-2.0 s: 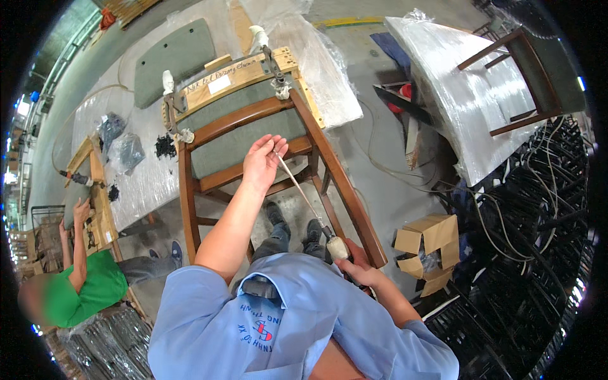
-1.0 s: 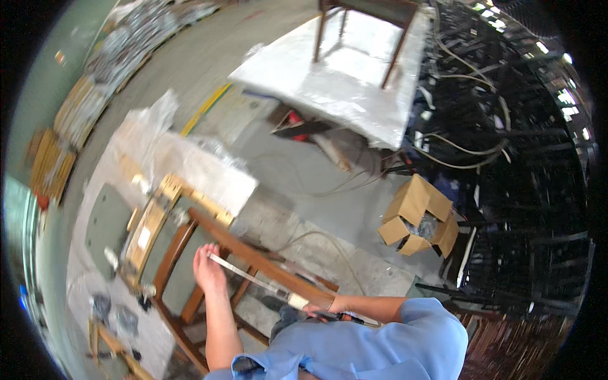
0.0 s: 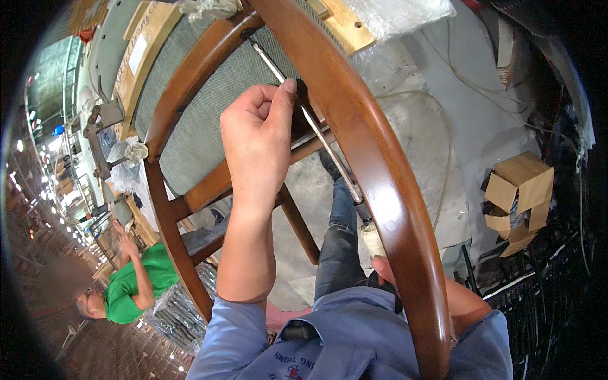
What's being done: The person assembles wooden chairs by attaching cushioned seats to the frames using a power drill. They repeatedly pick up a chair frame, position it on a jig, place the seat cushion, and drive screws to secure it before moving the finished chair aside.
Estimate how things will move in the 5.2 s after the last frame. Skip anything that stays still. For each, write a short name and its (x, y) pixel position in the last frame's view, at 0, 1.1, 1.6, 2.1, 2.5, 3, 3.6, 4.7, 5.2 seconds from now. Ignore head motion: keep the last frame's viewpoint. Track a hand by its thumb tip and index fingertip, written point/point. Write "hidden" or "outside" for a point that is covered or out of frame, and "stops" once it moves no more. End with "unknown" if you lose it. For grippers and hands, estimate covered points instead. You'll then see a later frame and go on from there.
power screwdriver with long bit: (372, 237) (380, 236) (375, 227) (387, 238) (386, 288) (380, 291) (323, 272) (297, 260) (295, 263)
small black screw: hidden hidden (247, 156) (232, 176) (222, 190) (217, 191) (199, 120) (184, 113) (187, 110)
left hand: (288, 85)/(293, 109) (267, 108)/(283, 107) (235, 150)/(242, 134) (222, 184)/(223, 171) (211, 189)/(216, 177) (207, 189)/(222, 192) (211, 134)/(230, 138) (214, 127)/(229, 139) (214, 129)/(231, 141)
right hand: (371, 261)/(372, 222) (368, 265)/(371, 235) (365, 252)/(365, 222) (377, 263)/(378, 234) (379, 312)/(381, 278) (377, 314)/(378, 280) (331, 283)/(328, 254) (297, 273)/(296, 252) (296, 277)/(297, 256)

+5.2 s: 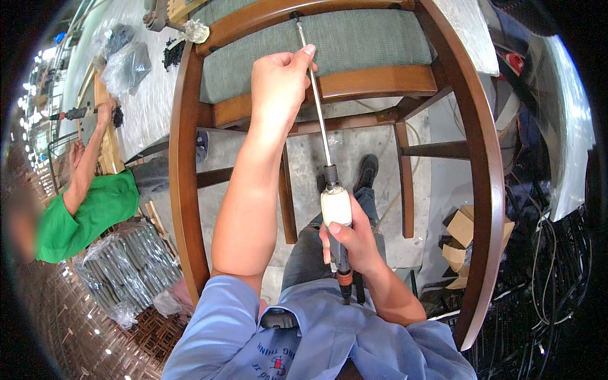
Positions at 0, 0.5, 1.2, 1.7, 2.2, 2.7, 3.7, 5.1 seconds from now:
power screwdriver with long bit: (335, 207) (336, 207) (334, 201) (355, 201) (382, 260) (370, 252) (343, 256) (259, 202)
left hand: (311, 47)/(313, 68) (311, 48)/(313, 68) (272, 73)/(281, 73) (261, 83)/(256, 75) (300, 74)/(305, 69) (301, 38)/(301, 49) (257, 95)/(241, 108) (230, 103)/(231, 106)
right hand: (328, 224)/(325, 206) (329, 224)/(326, 203) (324, 219)/(322, 199) (345, 224)/(344, 203) (375, 283)/(379, 258) (364, 276)/(363, 252) (339, 269)/(341, 245) (247, 218)/(248, 201)

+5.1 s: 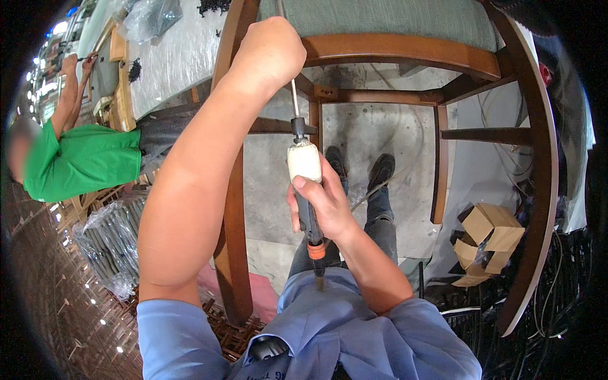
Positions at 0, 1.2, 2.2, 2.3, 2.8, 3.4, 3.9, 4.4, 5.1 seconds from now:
power screwdriver with long bit: (304, 163) (551, 191) hidden hidden hidden (496, 3) stops
wooden chair with green backrest: (375, 47) (375, 47) (375, 47) (375, 47) (375, 47) (428, 46) (414, 111) (384, 272) hidden
left hand: (287, 46)/(285, 52) outside unknown
right hand: (294, 179)/(292, 160) (534, 191)/(542, 185) unknown

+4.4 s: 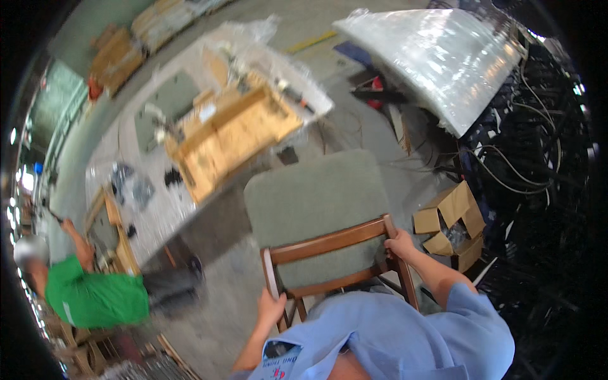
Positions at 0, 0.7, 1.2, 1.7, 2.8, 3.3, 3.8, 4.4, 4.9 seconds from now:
wooden chair with green backrest: (334, 281) (497, 144) (484, 38) (468, 25) (480, 10) stops
green cushion with three slots: (163, 106) (163, 106) (163, 106) (163, 106) (163, 106) (163, 106) (163, 106) (148, 109) (86, 72)
left hand: (284, 293)/(274, 291) (454, 94)/(446, 79) outside (433, 3)/outside (354, 227)/(357, 229) (287, 282)/(288, 282) (287, 264)/(292, 262) (234, 244)/(238, 245) (140, 262)/(139, 265)
right hand: (387, 243)/(389, 236) (565, 190)/(568, 184) (536, 78)/(542, 78) (500, 48)/(507, 47) (379, 108)/(375, 105) (195, 64)/(193, 68) (171, 95)/(174, 98) (154, 87)/(157, 92) (131, 26)/(131, 29)

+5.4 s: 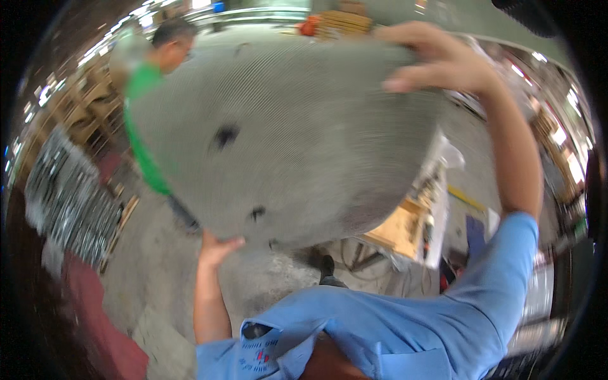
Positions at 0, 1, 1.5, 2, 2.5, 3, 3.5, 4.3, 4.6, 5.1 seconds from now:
green cushion with three slots: (290, 142) (364, 225) (368, 209) (369, 204) hidden hidden hidden hidden hidden (374, 217)
left hand: (244, 235)/(229, 211) (364, 262)/(365, 261) (358, 224)/(356, 234) (324, 286)/(319, 289) outside outside outside outside outside outside
right hand: (398, 91)/(384, 54) (383, 285)/(381, 260) (384, 252)/(384, 228) (383, 243)/(384, 222) (262, 347)/(261, 338) outside outside outside outside outside

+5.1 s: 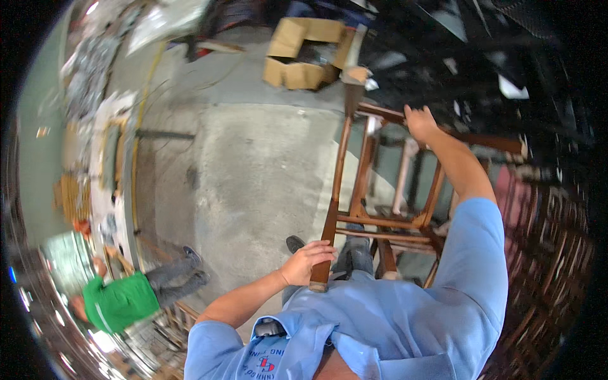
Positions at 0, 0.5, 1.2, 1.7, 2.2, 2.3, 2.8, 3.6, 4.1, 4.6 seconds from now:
bare wooden chair frame: (394, 171) (254, 160) (100, 175) (115, 162) (124, 162) (128, 162) (139, 161) (144, 160) (139, 159) (145, 158)
left hand: (323, 276)/(334, 259) (221, 288)/(212, 280) (97, 266)/(96, 255) (84, 219)/(86, 217) (88, 214)/(92, 212) (91, 212)/(95, 212) (103, 205)/(110, 208) (107, 194)/(117, 204) (104, 185)/(116, 184) (110, 186)/(121, 186)
right hand: (407, 120)/(407, 112) (223, 102)/(235, 92) (98, 125)/(105, 123) (124, 130)/(129, 130) (129, 131)/(134, 130) (132, 130)/(137, 129) (132, 133)/(137, 132) (125, 117)/(128, 111) (107, 171)/(104, 165) (108, 171)/(103, 167)

